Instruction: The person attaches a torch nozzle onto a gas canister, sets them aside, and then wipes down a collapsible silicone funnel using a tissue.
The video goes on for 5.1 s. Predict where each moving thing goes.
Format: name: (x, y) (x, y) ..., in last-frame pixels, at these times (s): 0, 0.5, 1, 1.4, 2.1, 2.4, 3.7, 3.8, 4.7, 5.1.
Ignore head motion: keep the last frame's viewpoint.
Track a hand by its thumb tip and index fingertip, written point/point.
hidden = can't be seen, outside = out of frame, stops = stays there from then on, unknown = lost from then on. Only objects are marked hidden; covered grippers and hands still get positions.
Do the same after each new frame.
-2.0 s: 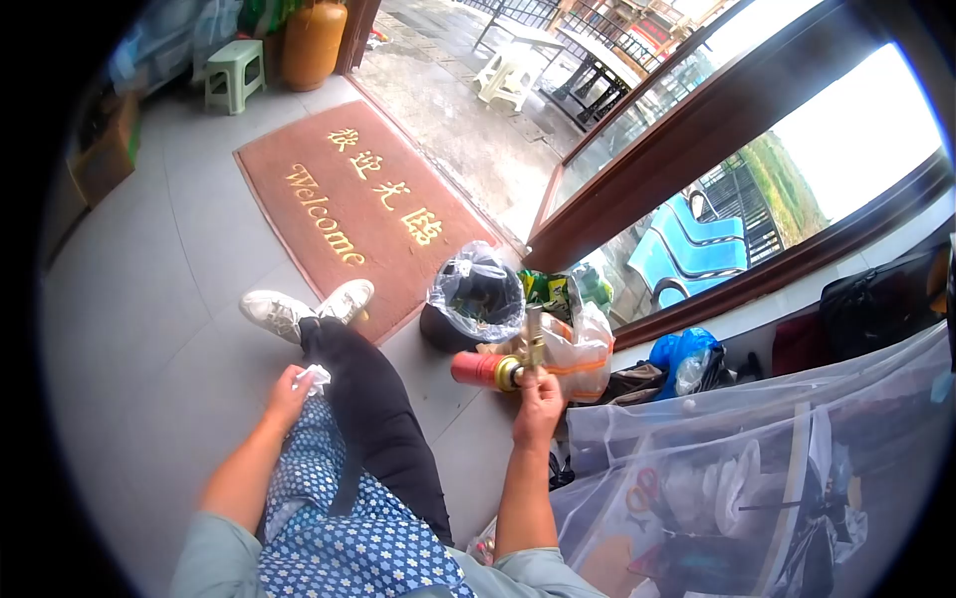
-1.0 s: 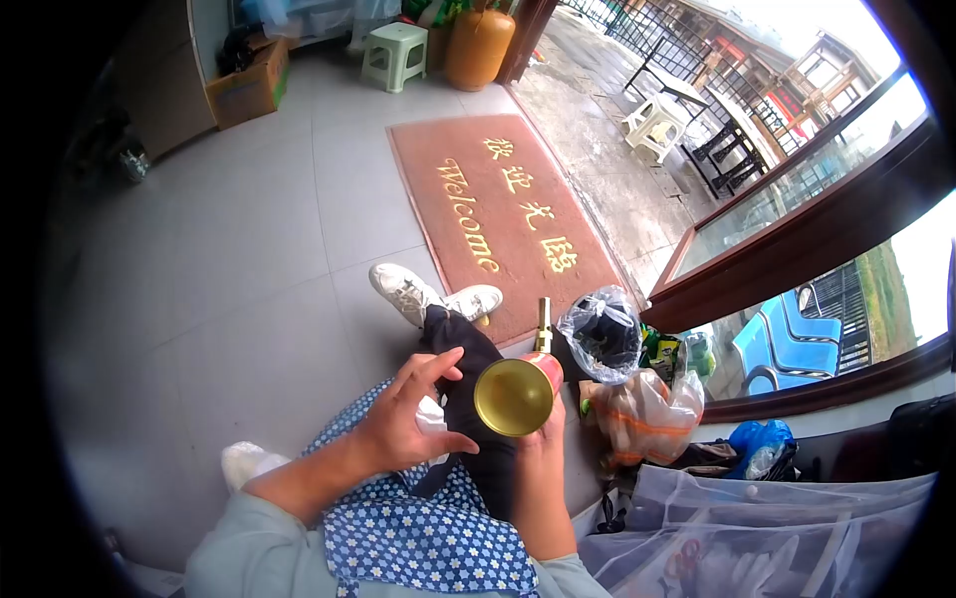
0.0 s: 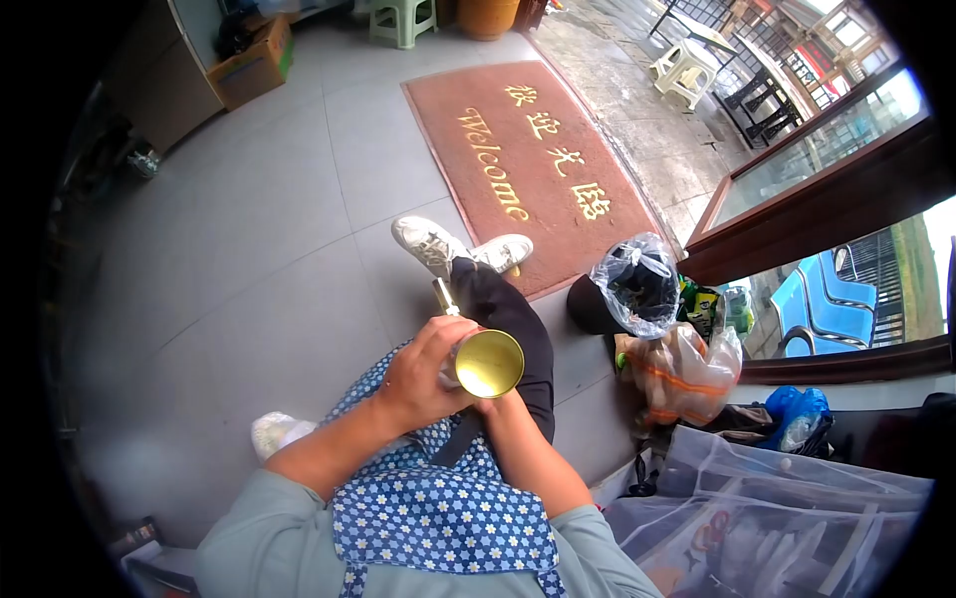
red gas canister with brass torch nozzle: (485, 363) (493, 366) (501, 369) (491, 345) (529, 357) (544, 362) (506, 385) (502, 388) (495, 388) (508, 407)
crumpled white tissue: hidden hidden hidden hidden (470, 403) (445, 374) (459, 389) (459, 388) (464, 387) (470, 403)
left hand: (482, 382)/(476, 326) (485, 393)/(473, 330) (485, 392)/(476, 330) (475, 386)/(463, 331) (489, 402)/(495, 366) (469, 359)/(466, 333) (480, 345)/(492, 322) (483, 340)/(490, 317) (479, 329)/(486, 312) (508, 351)/(509, 327)
right hand: (470, 334)/(456, 326) (482, 335)/(462, 328) (472, 338)/(461, 333) (558, 310)/(510, 299) (587, 323)/(538, 305) (530, 355)/(620, 293) (481, 388)/(566, 302) (475, 394)/(560, 305) (468, 394)/(552, 308) (521, 401)/(548, 286)

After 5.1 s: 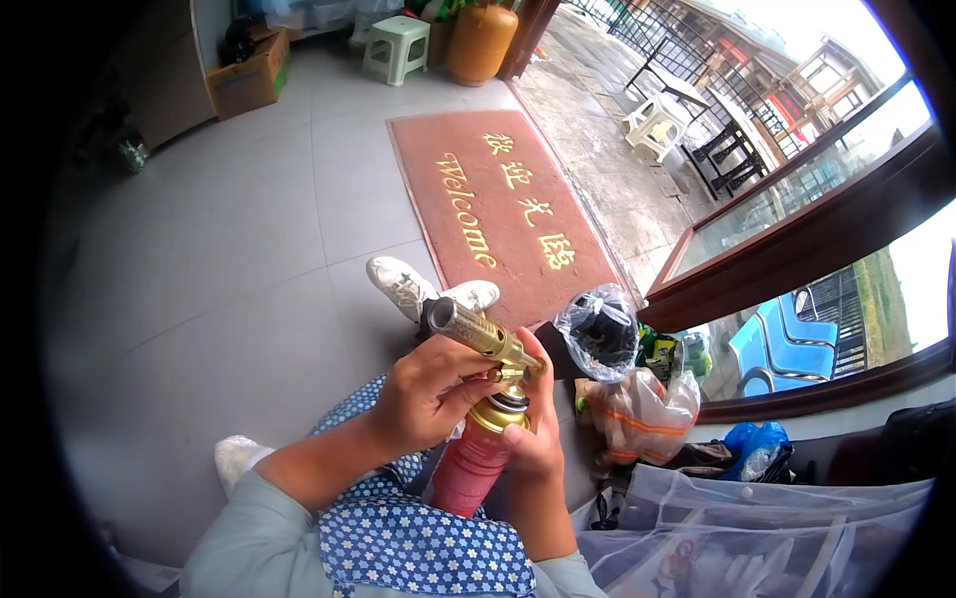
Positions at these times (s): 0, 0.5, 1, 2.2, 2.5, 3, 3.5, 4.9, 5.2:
red gas canister with brass torch nozzle: (488, 434) (482, 432) (473, 416) (452, 402) (457, 403) (454, 406) (456, 408) (447, 400) (442, 399)
crumpled white tissue: (456, 429) (445, 423) (430, 414) (397, 387) (396, 385) (397, 384) (400, 385) (377, 366) (372, 362)
left hand: (490, 384)/(493, 363) (477, 382)/(481, 366) (456, 372)/(462, 350) (407, 329)/(419, 321) (397, 326)/(420, 320) (397, 330)/(428, 329) (400, 325)/(431, 329) (381, 312)/(407, 279) (376, 310)/(387, 265)
right hand: (502, 428)/(523, 330) (495, 425)/(519, 333) (436, 433)/(525, 338) (435, 436)/(468, 365) (447, 437)/(463, 371) (453, 437)/(455, 378) (485, 430)/(443, 383) (448, 434)/(450, 378) (440, 435)/(450, 376)

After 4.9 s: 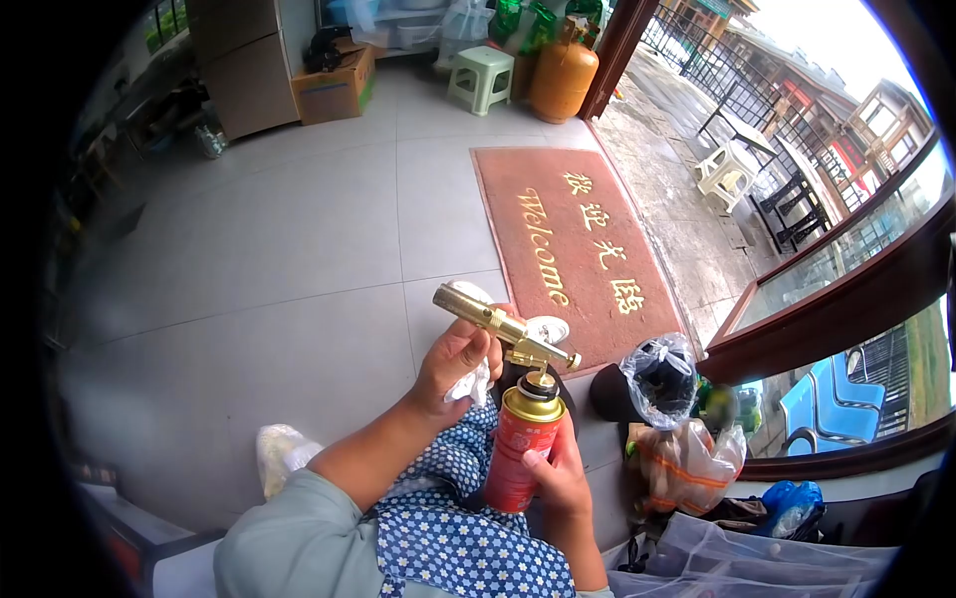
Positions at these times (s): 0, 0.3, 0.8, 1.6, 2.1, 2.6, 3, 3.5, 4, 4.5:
red gas canister with brass torch nozzle: (529, 423) (525, 422) (523, 425) (544, 434) (538, 433) (527, 430) (544, 415) (538, 414) (549, 437) (543, 440)
crumpled white tissue: (471, 384) (467, 380) (475, 384) (482, 402) (477, 398) (473, 401) (467, 403) (463, 414) (445, 427) (439, 419)
left hand: (484, 336)/(508, 309) (481, 334)/(492, 293) (489, 342)/(485, 293) (508, 369)/(503, 291) (501, 366)/(494, 300) (493, 358)/(490, 299) (476, 346)/(517, 339) (485, 358)/(520, 369) (457, 379)/(502, 395) (456, 374)/(488, 387)
right hand: (524, 454)/(530, 405) (515, 455)/(529, 403) (510, 461)/(526, 402) (556, 466)/(527, 411) (542, 468)/(529, 410) (498, 470)/(542, 403) (525, 427)/(577, 404) (535, 424)/(574, 405) outside unknown

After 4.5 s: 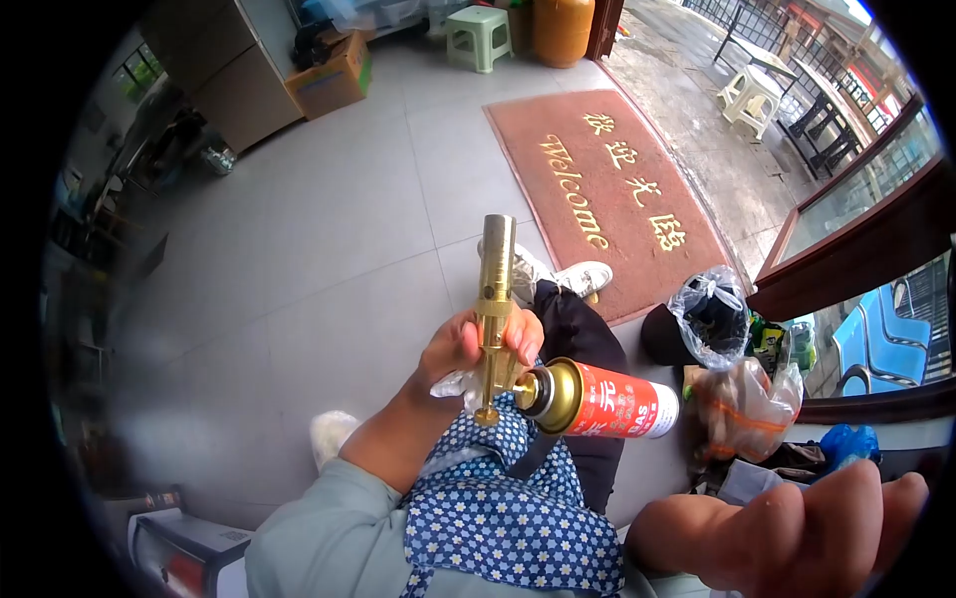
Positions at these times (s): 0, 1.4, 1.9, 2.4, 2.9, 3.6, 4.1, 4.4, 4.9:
red gas canister with brass torch nozzle: (577, 399) (566, 394) (577, 384) (579, 384) (592, 387) (590, 393) (581, 402) (579, 403) (570, 403)
crumpled white tissue: (456, 386) (457, 385) (465, 374) (461, 383) (461, 400) (466, 380) (470, 366) (473, 366) (477, 355)
left hand: (467, 332)/(511, 343) (475, 343)/(522, 357) (467, 337)/(538, 329) (465, 355)/(534, 347) (467, 392)/(532, 369) (476, 398)/(515, 381) (469, 421)/(518, 382) (476, 418)/(527, 380) (480, 377)/(537, 363)

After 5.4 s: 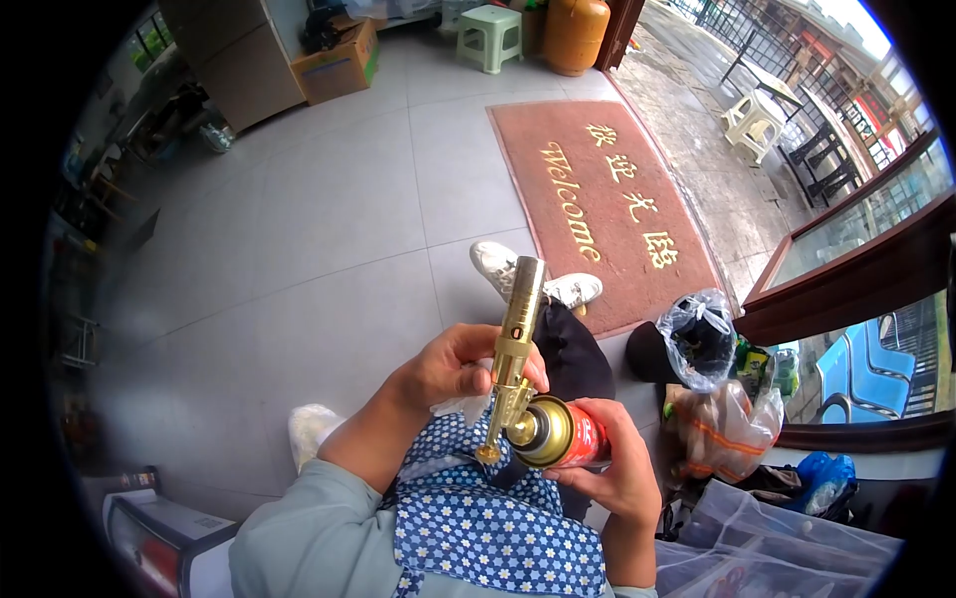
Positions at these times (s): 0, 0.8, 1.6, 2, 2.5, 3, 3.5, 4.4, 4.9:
red gas canister with brass torch nozzle: (556, 434) (554, 426) (563, 410) (572, 401) (554, 358) (531, 349) (541, 326) (528, 365) (536, 362)
crumpled white tissue: (463, 405) (469, 396) (469, 396) (465, 398) (470, 385) (474, 375) (477, 367) hidden hidden
left hand: (480, 383)/(535, 381) (490, 356)/(536, 363) (503, 364)/(543, 366) (512, 376)/(544, 363) (519, 364)/(519, 341) (505, 362)/(499, 341) (498, 346)/(497, 318) (528, 386)/(536, 342) (534, 396)/(540, 337)
right hand: (547, 475)/(579, 406) (544, 472)/(580, 405) (562, 440)/(601, 388) (582, 424)/(617, 385) (573, 366)/(587, 333) (548, 352)/(553, 326) (518, 356)/(556, 323) (563, 371)/(576, 336) (526, 389)/(574, 333)

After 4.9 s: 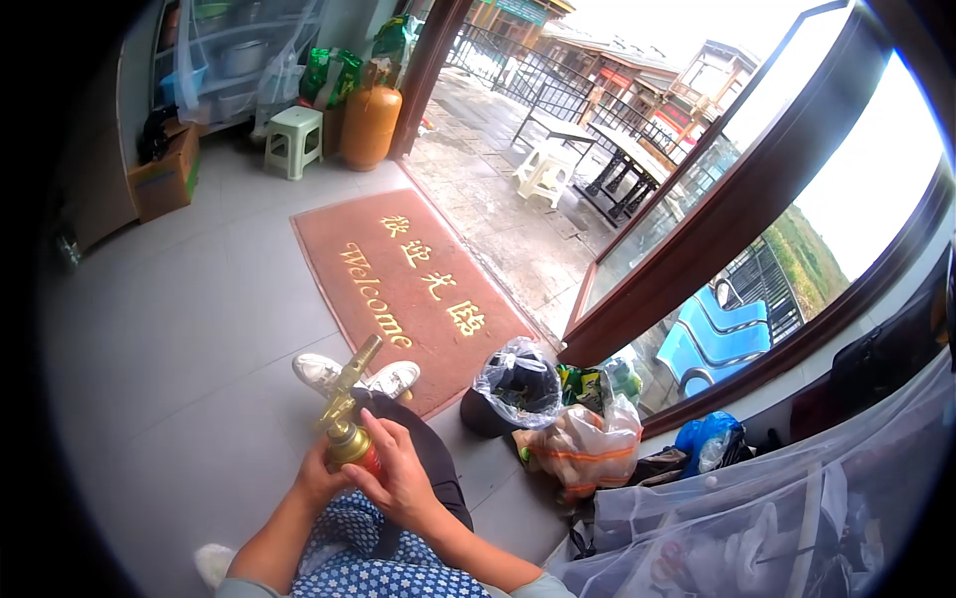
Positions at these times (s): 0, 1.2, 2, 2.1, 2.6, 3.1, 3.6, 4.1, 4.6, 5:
red gas canister with brass torch nozzle: (351, 446) (362, 431) (490, 517) (487, 528) (478, 538) stops
left hand: (361, 473)/(354, 426) (369, 444)/(369, 423) (364, 451)/(355, 435) (371, 460)/(361, 447) (367, 452)/(361, 448) stops
right hand: (349, 468)/(366, 414) (403, 451)/(391, 442) (497, 507)/(500, 511) (491, 517)/(492, 521) (476, 532)/(488, 531) (480, 537)/(496, 539) (484, 542)/(496, 542) stops

